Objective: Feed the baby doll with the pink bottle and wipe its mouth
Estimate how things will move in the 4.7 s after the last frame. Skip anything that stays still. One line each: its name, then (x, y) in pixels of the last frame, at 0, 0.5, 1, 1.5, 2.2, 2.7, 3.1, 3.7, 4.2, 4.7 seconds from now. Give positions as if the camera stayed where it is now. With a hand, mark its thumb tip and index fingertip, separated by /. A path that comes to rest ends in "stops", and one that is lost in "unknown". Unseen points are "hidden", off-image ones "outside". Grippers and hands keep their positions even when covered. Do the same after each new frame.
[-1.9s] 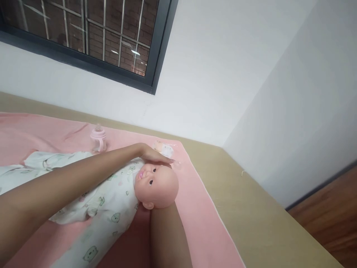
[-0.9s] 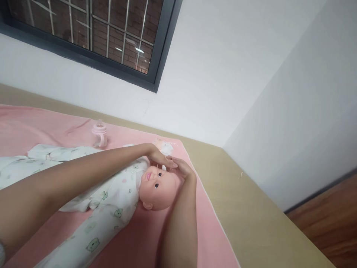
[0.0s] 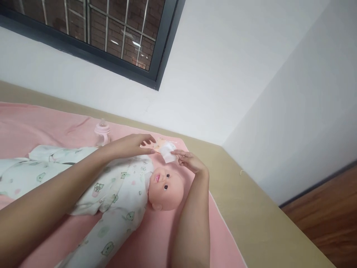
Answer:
white tissue: (168, 153) (152, 155) (140, 167) (146, 171) (152, 174) (150, 171) (151, 169) (154, 172) (154, 172) (150, 172)
left hand: (156, 152)/(155, 144) (153, 156)/(150, 152) (145, 169)/(150, 167) (150, 175)/(151, 175) (152, 178)/(153, 177) (150, 173)/(153, 172) (151, 170)/(154, 168) (155, 171)/(158, 172) (154, 171)/(158, 173) (151, 172)/(152, 173)
right hand: (177, 158)/(172, 155) (162, 153)/(151, 152) (178, 152)/(173, 147) (169, 159)/(167, 155) stops

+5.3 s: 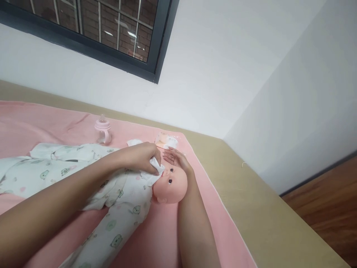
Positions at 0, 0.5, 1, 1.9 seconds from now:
left hand: (157, 173)/(156, 171) (156, 166)/(158, 163) (159, 164)/(162, 163) (162, 161)/(162, 161)

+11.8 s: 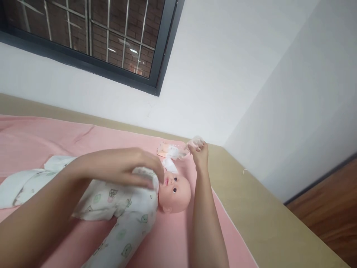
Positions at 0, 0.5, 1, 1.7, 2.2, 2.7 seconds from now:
pink baby bottle: (189, 150) (155, 142) (146, 141) (113, 141) (112, 142) (111, 142)
clear bottle cap: (197, 143) (165, 132) (181, 131) (185, 163) (187, 162) hidden
left hand: (153, 189)/(165, 188) (157, 150)/(163, 130) (145, 147)/(153, 130) (113, 143)/(112, 133) (112, 145)/(109, 136) unknown
right hand: (189, 146)/(199, 140) (154, 140)/(165, 130) (173, 132)/(180, 127) (180, 165)/(187, 160) (183, 160)/(190, 159) (186, 158)/(191, 160)

